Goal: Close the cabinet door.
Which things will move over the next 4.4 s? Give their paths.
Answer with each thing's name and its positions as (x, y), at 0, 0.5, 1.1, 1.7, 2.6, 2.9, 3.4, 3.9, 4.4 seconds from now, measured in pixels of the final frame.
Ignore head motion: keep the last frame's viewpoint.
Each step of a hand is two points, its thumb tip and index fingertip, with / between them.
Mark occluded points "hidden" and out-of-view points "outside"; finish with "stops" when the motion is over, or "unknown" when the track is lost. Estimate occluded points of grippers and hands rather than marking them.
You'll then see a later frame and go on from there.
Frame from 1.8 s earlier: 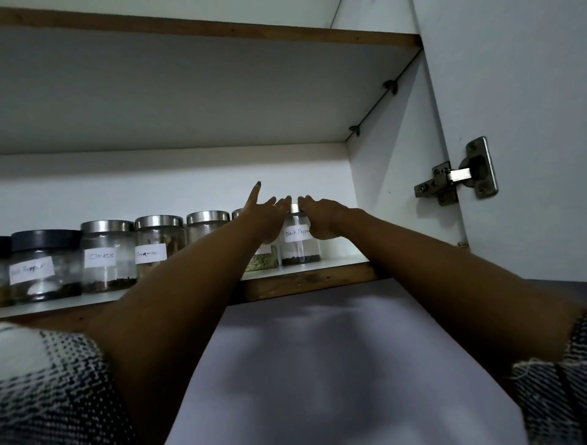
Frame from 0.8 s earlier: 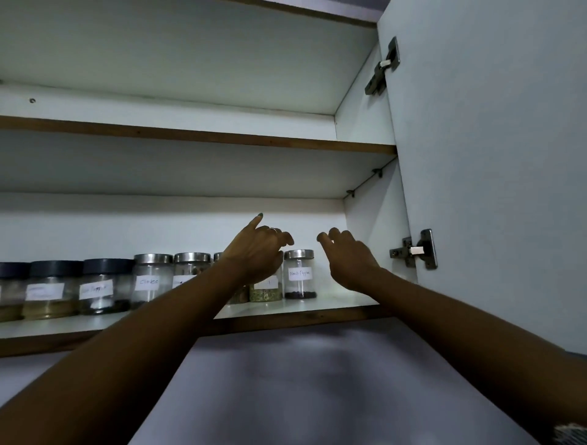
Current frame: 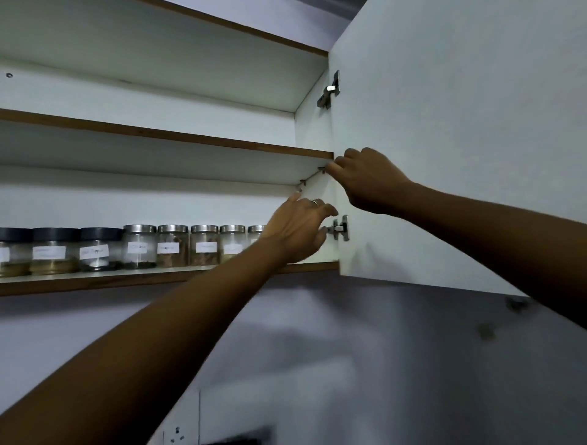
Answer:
wooden cabinet door with white sticker mark: (459, 142) (459, 142) (483, 99) (464, 108) (380, 118) (326, 123) (286, 132) (270, 139) (268, 143)
left hand: (328, 223)/(338, 207) (536, 275)/(530, 209) outside/(576, 232) (582, 283)/(565, 228) (429, 320)/(407, 293) (345, 343)/(328, 291) (208, 300)/(223, 273) (190, 293)/(157, 261) (192, 297)/(140, 249)
right hand: (357, 174)/(341, 169) (558, 137)/(535, 140) outside outside (410, 212)/(460, 121) (305, 238)/(339, 136) (197, 253)/(217, 167) (171, 281)/(182, 229) (212, 295)/(217, 252)

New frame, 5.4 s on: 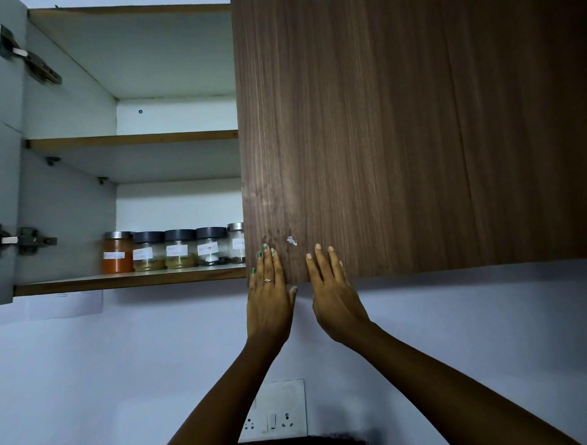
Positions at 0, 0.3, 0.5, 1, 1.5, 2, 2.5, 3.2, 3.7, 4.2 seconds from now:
plain wooden cabinet door: (9, 147) (9, 147) (9, 147) (9, 147) (9, 147) (9, 147) (9, 147) (9, 147) (9, 147) outside
left hand: (293, 280)/(268, 248) (297, 285)/(269, 250) (289, 288)/(270, 253) (287, 290)/(269, 250) (276, 303)/(269, 269) (200, 319)/(202, 294) outside unknown
right hand: (319, 290)/(312, 249) (311, 306)/(311, 254) (312, 319)/(313, 261) (315, 307)/(311, 253) (312, 299)/(305, 276) (251, 322)/(250, 311) outside/(12, 306) unknown

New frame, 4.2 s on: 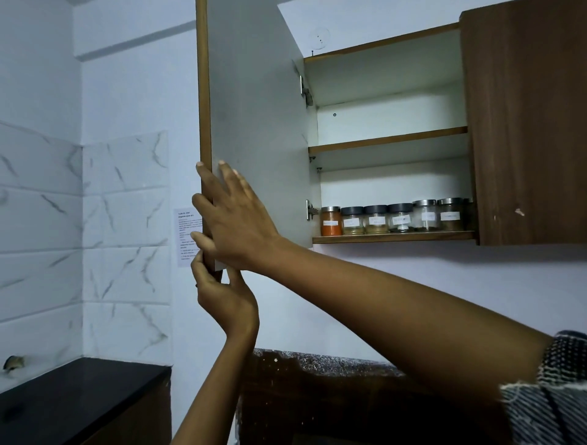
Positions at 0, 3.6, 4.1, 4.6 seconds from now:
plain wooden cabinet door: (255, 128) hidden hidden (389, 161)
right hand: (197, 229)/(203, 203) (462, 236)/(471, 214) (462, 237)/(469, 214) (480, 235)/(476, 226)

